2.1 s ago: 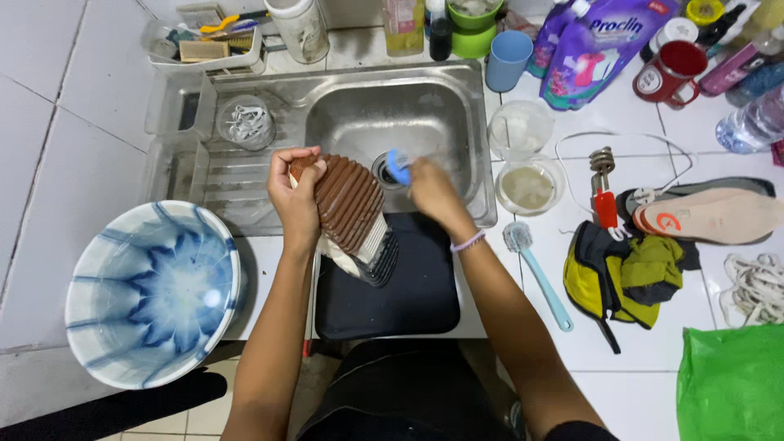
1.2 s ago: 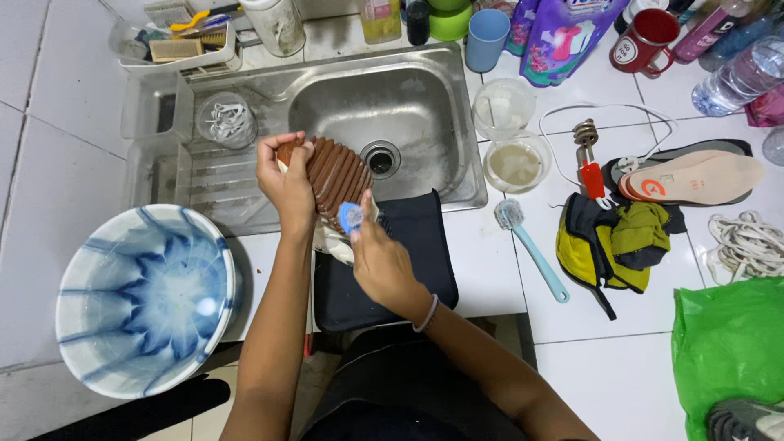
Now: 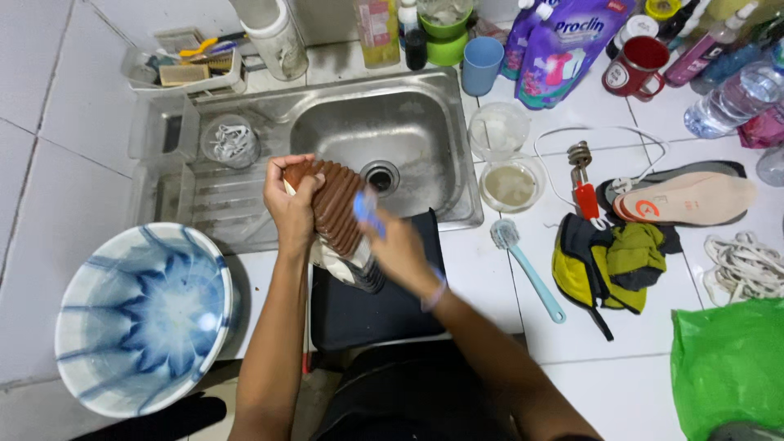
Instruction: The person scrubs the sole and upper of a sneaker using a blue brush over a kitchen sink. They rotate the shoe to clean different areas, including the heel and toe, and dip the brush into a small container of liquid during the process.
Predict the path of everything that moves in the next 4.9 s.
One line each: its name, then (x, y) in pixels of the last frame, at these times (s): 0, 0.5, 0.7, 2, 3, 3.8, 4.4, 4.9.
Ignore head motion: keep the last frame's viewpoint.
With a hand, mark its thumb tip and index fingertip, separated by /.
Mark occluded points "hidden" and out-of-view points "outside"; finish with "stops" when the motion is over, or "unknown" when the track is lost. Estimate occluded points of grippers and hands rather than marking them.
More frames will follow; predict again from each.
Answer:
blue long-handled scrub brush: (390, 243) (370, 259) (378, 248) (373, 277) (398, 242) (394, 219) (375, 260) (386, 230)
left hand: (322, 178)/(303, 160) (318, 175)/(299, 158) (317, 174)/(299, 155) (316, 165)/(302, 149) (318, 171)/(302, 153) (313, 170)/(297, 153) (310, 164)/(295, 147) (308, 161)/(292, 146)
right hand: (356, 225)/(365, 220) (354, 252)/(352, 252) (354, 236)/(358, 227) (329, 265)/(335, 227) (378, 205)/(373, 206) (373, 201)/(377, 199) (344, 244)/(352, 226) (362, 208)/(368, 202)

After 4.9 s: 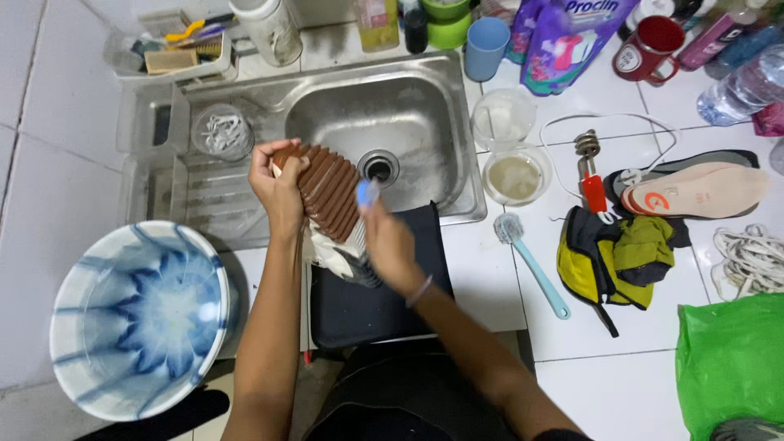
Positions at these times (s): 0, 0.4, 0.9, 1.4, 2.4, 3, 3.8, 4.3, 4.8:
white sneaker with brown and black ridged sole: (332, 211) (337, 204) (336, 209) (325, 240) (326, 236) (315, 239) (314, 235) (307, 235) (331, 229)
blue long-handled scrub brush: (386, 230) (379, 274) (395, 268) (409, 286) (398, 249) (394, 271) (386, 250) (384, 256) (540, 239)
left hand: (303, 159)/(286, 143) (306, 156)/(289, 139) (310, 162)/(292, 145) (290, 209)/(288, 186) (325, 205)/(306, 200) (300, 211)/(280, 207) (287, 206)/(266, 202) (279, 193)/(262, 195) (277, 165)/(279, 161)
right hand: (361, 207)/(367, 201) (331, 256)/(323, 225) (361, 257)/(372, 249) (383, 247)/(372, 236) (355, 240)/(349, 221) (354, 276)/(342, 242) (345, 261)/(344, 241) (360, 244)/(354, 243) (493, 201)/(510, 178)

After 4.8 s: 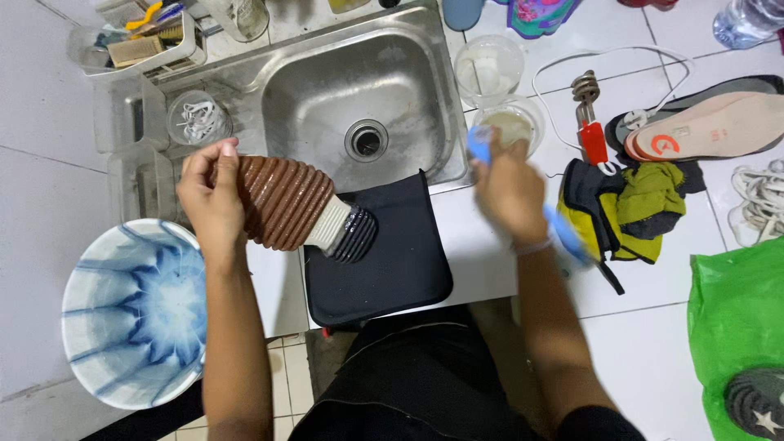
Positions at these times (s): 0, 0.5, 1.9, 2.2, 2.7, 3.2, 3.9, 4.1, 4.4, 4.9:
blue long-handled scrub brush: (529, 196) (558, 145) (356, 254) (350, 234) (374, 243) (355, 228) (378, 235) (374, 202) (391, 238) (399, 256)
left hand: (229, 147)/(232, 142) (257, 279)/(282, 168) (276, 254)/(248, 165) (279, 251)/(257, 159) (281, 257)/(263, 164) (290, 250)/(269, 159) (287, 256)/(270, 163) (288, 253)/(269, 163) (282, 248)/(266, 158) (282, 253)/(262, 164)
right hand: (476, 159)/(493, 131) (511, 133)/(517, 127) (335, 253)/(335, 221) (338, 232)/(334, 200) (358, 242)/(358, 216) (339, 226)/(342, 198) (363, 230)/(364, 202) (356, 194)/(357, 163) (376, 232)/(377, 208) (383, 250)/(379, 224)

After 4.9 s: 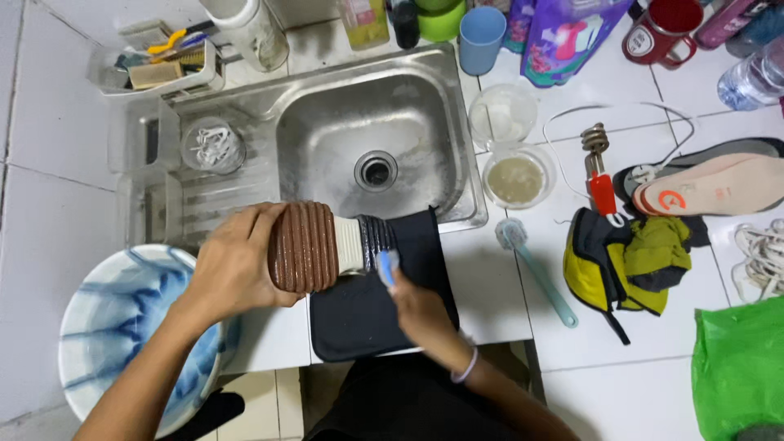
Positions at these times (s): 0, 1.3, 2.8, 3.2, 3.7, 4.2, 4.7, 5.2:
white sneaker with brown and black ridged sole: (326, 245) (313, 234) (299, 238) (303, 240) (312, 234) (310, 221) (317, 222) (318, 222)
blue long-handled scrub brush: (410, 299) (359, 225) (382, 201) (379, 180) (397, 143) (383, 173) (389, 148) (390, 132)
left hand: (296, 296)/(284, 207) (296, 218)/(334, 182) (240, 193)/(287, 178) (247, 194)/(290, 175) (253, 195)/(297, 177) (255, 171)/(299, 159) (262, 176)/(303, 162) (257, 171)/(305, 159)
right hand: (394, 293)/(391, 265) (317, 273)/(349, 196) (324, 207)/(336, 223) (328, 191)/(349, 203) (350, 142)/(365, 162) (330, 183)/(346, 200) (336, 151)/(355, 168) (342, 124)/(363, 155)

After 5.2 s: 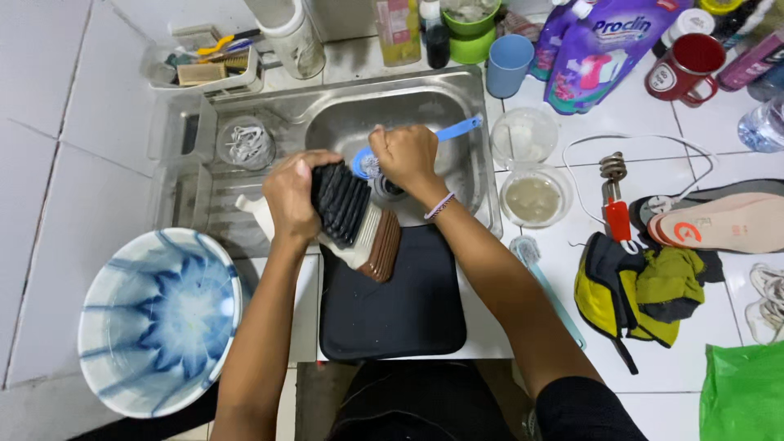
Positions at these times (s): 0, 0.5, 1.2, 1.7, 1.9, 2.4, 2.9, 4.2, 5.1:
white sneaker with brown and black ridged sole: (347, 216) (337, 217) (333, 215) (335, 218) (336, 221) (338, 216) (346, 227) (354, 236) (354, 249)
blue long-handled scrub brush: (418, 142) (384, 167) (386, 159) (406, 106) (382, 138) (411, 109) (407, 112) (420, 126) (418, 154)
left hand: (298, 162)/(340, 157) (278, 164)/(326, 158) (272, 171)/(328, 157) (274, 224)/(293, 120) (283, 218)/(273, 120) (292, 228)/(274, 125) (320, 239)/(278, 133) (409, 246)/(324, 189) (412, 263)/(329, 205)
right hand: (375, 130)/(390, 161) (325, 175)/(346, 190) (328, 172)/(349, 191) (348, 124)/(370, 137) (323, 160)/(346, 174) (354, 121)/(377, 137) (354, 143)/(382, 154) (366, 178)/(399, 185) (360, 198)/(400, 209)

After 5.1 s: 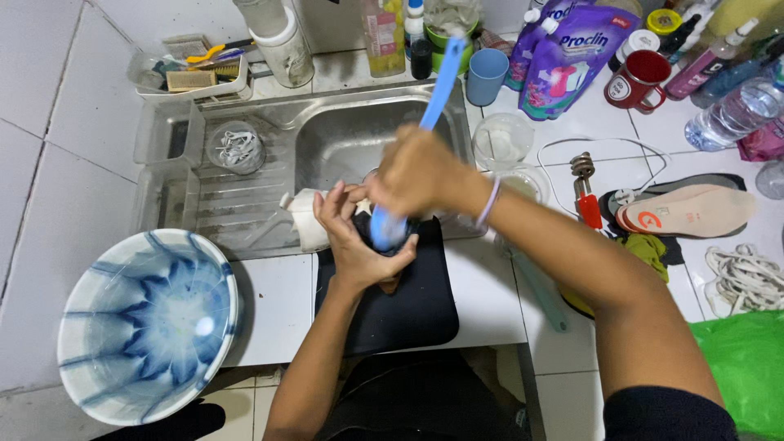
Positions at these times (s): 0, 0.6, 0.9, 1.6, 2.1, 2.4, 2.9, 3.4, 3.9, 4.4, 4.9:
white sneaker with brown and black ridged sole: (363, 229) (365, 223) (364, 222) (361, 227) (352, 217) (345, 209) (357, 211) (353, 207) (347, 204) stops
blue long-handled scrub brush: (421, 140) (407, 133) (405, 135) (434, 135) (403, 194) (408, 193) (395, 192) (406, 213) (413, 228) (403, 222) (398, 210)
left hand: (416, 243)/(340, 187) (411, 240)/(326, 178) (421, 242)/(332, 174) (397, 260)/(339, 183) (331, 204)/(353, 190) (305, 191)/(341, 193) (310, 210)/(334, 168) (300, 215)/(298, 163) (283, 215)/(302, 170) (289, 180)/(333, 183) (291, 175)/(338, 181)
right hand: (368, 181)/(404, 192) (349, 176)/(389, 189) (358, 171)/(395, 183) (384, 156)/(415, 172) (361, 181)/(369, 208) (372, 179)/(382, 208) (350, 179)/(363, 206) (365, 193)/(380, 218) (376, 207)/(385, 239) (360, 207)/(370, 234) (362, 200)/(373, 218)

